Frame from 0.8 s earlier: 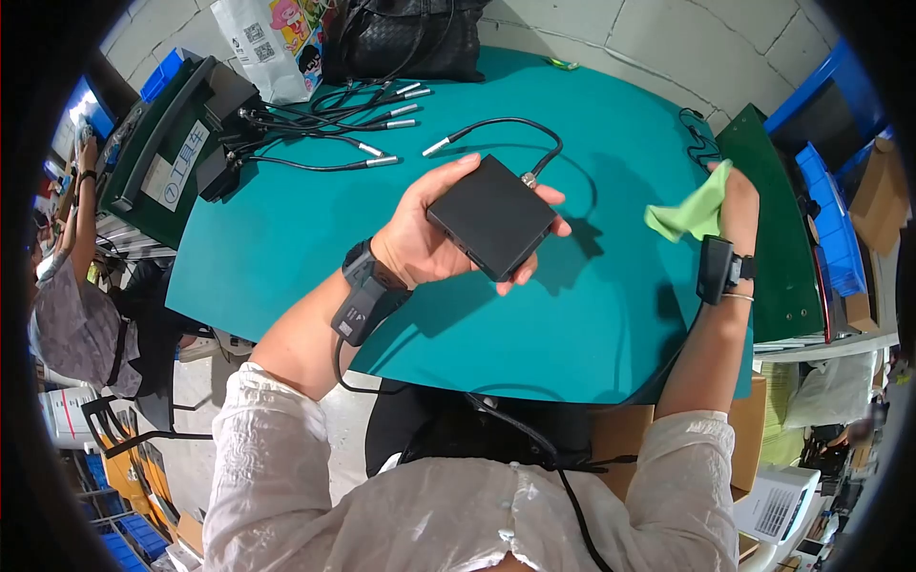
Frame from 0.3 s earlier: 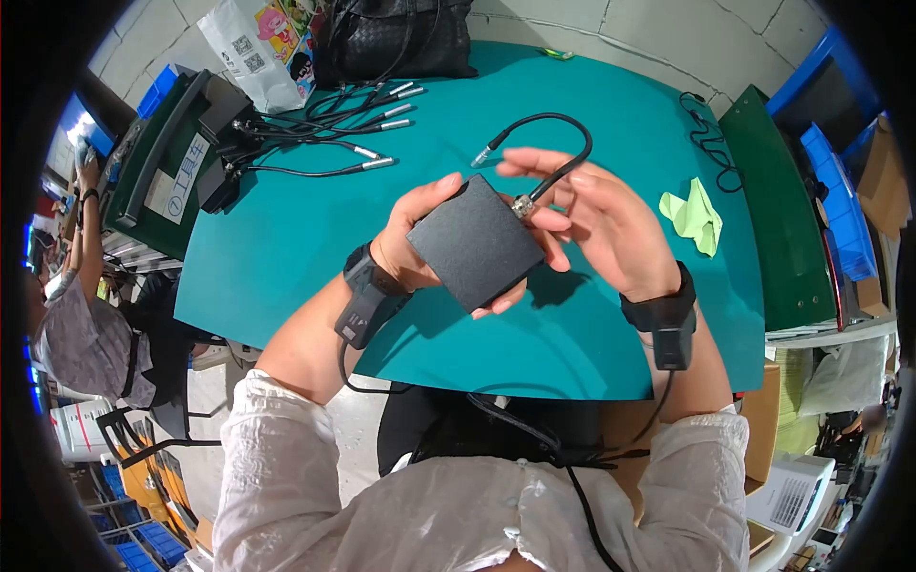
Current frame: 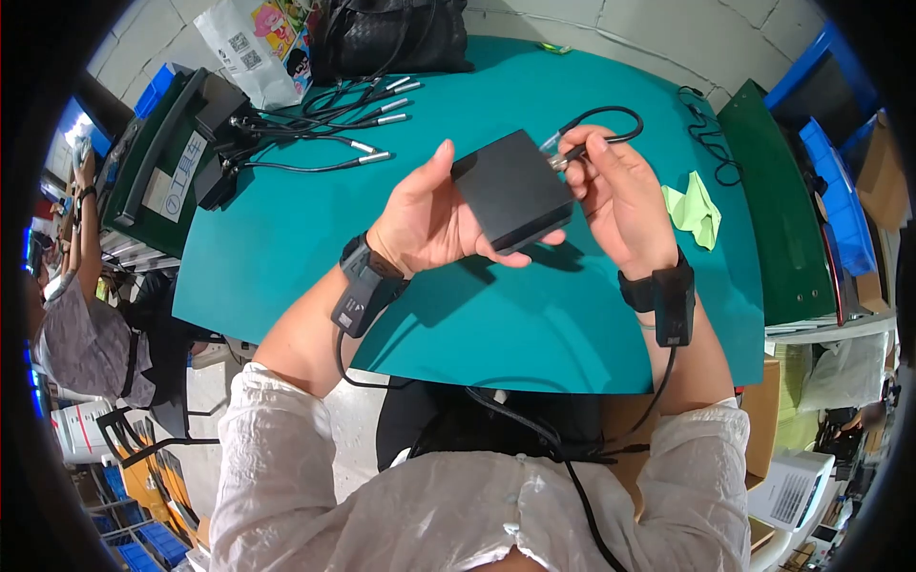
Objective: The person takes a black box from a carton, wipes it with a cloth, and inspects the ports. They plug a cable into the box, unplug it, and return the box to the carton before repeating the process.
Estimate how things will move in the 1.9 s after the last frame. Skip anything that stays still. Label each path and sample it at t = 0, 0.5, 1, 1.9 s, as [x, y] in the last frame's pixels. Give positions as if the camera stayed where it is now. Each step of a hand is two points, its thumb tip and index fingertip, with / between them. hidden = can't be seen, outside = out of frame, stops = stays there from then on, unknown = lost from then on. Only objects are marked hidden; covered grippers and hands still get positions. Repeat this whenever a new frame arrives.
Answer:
black box with gooseneck probe: [512, 190] [574, 189] [584, 186] [478, 168]
left hand: [425, 122]/[538, 157] [436, 134]/[557, 163] [415, 139]/[565, 158] [463, 142]/[497, 144]
right hand: [599, 138]/[568, 141] [585, 146]/[560, 163] [586, 145]/[568, 162] [606, 133]/[573, 140]

